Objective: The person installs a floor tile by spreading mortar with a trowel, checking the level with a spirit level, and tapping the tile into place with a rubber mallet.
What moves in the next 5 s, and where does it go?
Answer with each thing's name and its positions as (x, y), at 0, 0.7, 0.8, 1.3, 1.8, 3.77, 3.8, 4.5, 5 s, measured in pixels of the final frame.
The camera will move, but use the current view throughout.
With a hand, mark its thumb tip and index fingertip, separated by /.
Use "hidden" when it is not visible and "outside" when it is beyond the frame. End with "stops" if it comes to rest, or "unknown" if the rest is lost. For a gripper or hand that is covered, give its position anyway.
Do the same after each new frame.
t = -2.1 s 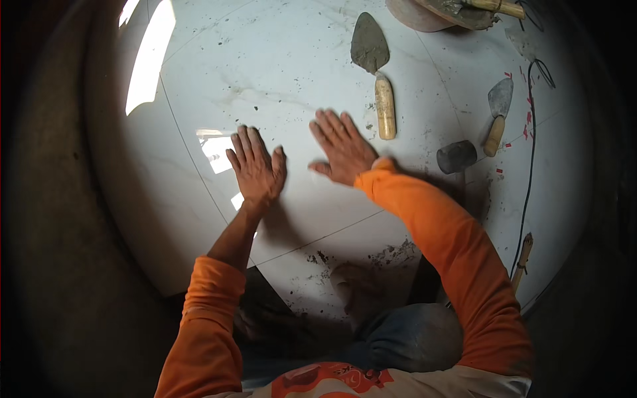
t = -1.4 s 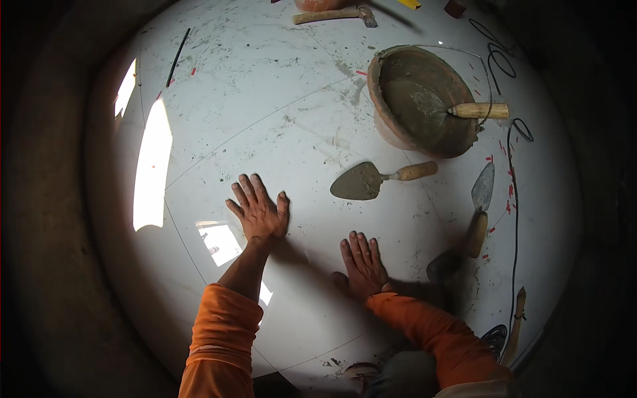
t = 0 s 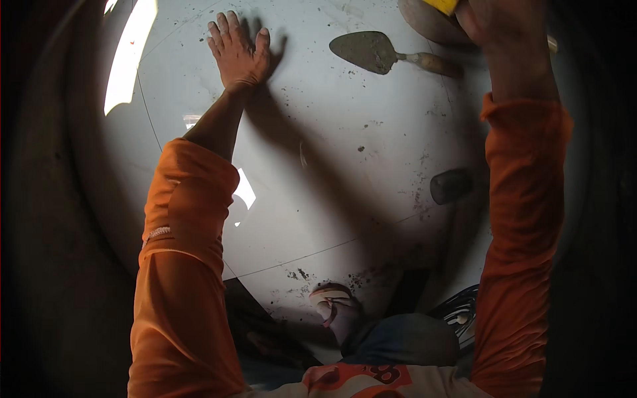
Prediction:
yellow spirit level: hidden (576, 233) (571, 234) (541, 185) (261, 187) (195, 239) (194, 239) (194, 242) (192, 255)
left hand: (266, 39)/(231, 22) (377, 225)/(363, 188) (316, 179)/(277, 155) (340, 235)/(329, 209) (358, 306)/(362, 282) outside stops

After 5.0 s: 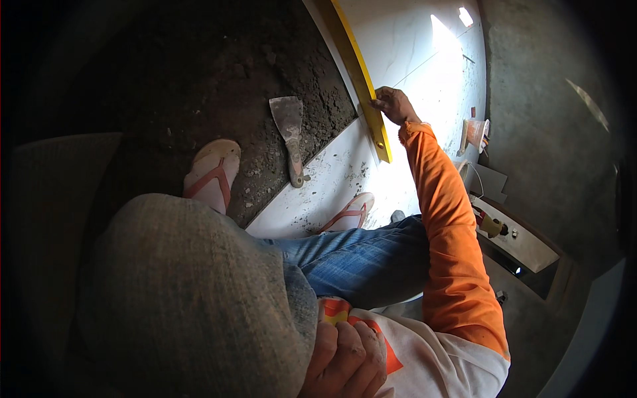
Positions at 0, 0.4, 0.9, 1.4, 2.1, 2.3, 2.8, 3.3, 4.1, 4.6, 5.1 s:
yellow spirit level: (352, 60) (347, 54) (347, 54) (346, 44) (346, 39) (344, 43) (363, 72) stops
left hand: (390, 376)/(392, 347) (366, 361)/(367, 322) (271, 266)/(268, 203) (318, 329)/(314, 271) (384, 378)/(387, 345) (381, 385)/(387, 352) (360, 374)/(357, 326) (308, 174)/(333, 158) (212, 297)/(208, 284) (229, 305)/(222, 296) (237, 305)/(229, 294)
right hand: (370, 101)/(376, 99) (363, 85)/(371, 83) (364, 81)/(370, 76) (364, 78)/(371, 71) (365, 75)/(372, 72) (369, 68)/(379, 65) (442, 148)/(447, 151) (346, 325)/(346, 324) (294, 257)/(300, 257) (256, 293)/(260, 290) (255, 288)/(260, 284)

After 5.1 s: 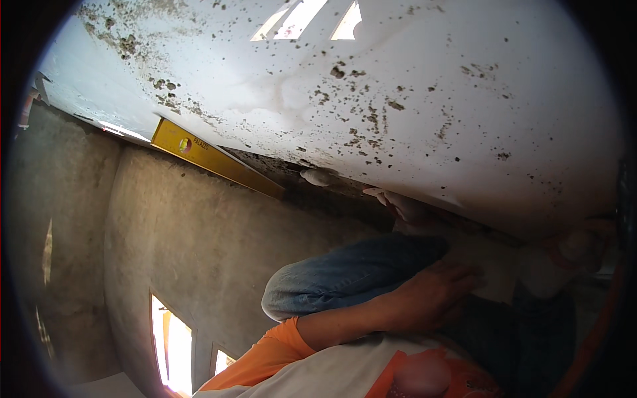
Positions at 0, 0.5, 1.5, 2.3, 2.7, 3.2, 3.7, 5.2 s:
yellow spirit level: (217, 162) (217, 162) (217, 162) (217, 162) (244, 137) (181, 154) hidden (44, 98)
left hand: (459, 305)/(483, 280) (459, 302)/(481, 276) (266, 154)/(235, 142) (250, 133)/(225, 135) (262, 163)/(245, 167) (197, 150)/(164, 156) (279, 161)/(276, 167) (288, 163)/(286, 169)

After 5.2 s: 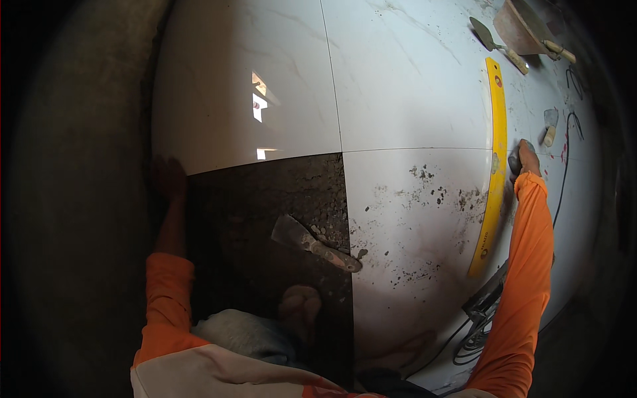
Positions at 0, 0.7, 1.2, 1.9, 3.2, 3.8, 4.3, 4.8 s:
rubber mallet with wooden handle: (516, 164) (337, 310) (314, 276) (320, 265) (299, 262) (368, 312) (404, 309) (372, 305)
left hand: (172, 157)/(158, 154) (176, 151)/(161, 148) (173, 152)/(160, 148) (174, 152)/(161, 148) (173, 155)/(161, 150) (335, 161)/(321, 125) (347, 162)/(341, 129) (346, 207)/(344, 172)
right hand: (524, 138)/(526, 155) (317, 374)/(346, 325) (287, 326)/(309, 289) (288, 337)/(311, 295) (270, 318)/(289, 280) (344, 373)/(374, 329) (383, 359)/(409, 312) (351, 361)/(380, 313)

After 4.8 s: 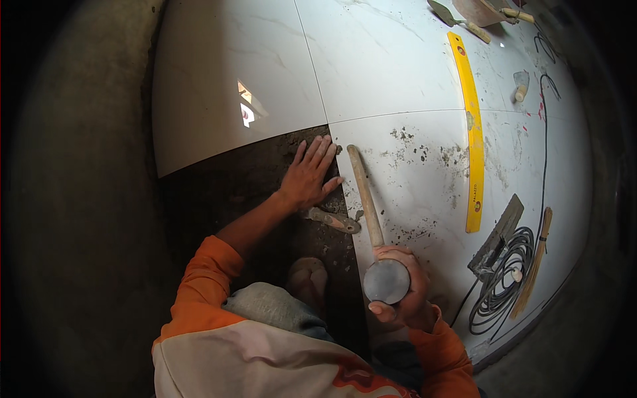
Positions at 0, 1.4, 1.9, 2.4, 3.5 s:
rubber mallet with wooden handle: (374, 234) (314, 201) (442, 197) (426, 215) (428, 214)
left hand: (339, 176)/(333, 145) (294, 131)/(296, 110) (333, 137)/(329, 108) (344, 154)/(332, 123) (308, 133)/(292, 108)
right hand: (365, 305)/(385, 253) (285, 263)/(309, 218) (405, 249)/(433, 217) (396, 261)/(410, 237) (396, 264)/(409, 237)

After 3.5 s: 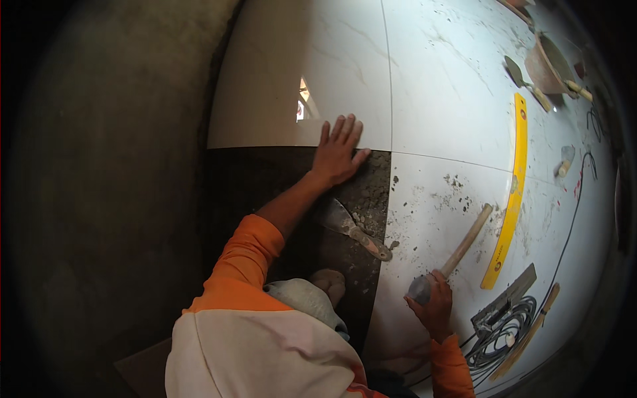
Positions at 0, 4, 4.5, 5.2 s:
left hand: (367, 153)/(358, 124) (276, 215)/(274, 202) (263, 220)/(268, 208) (376, 161)/(383, 137)

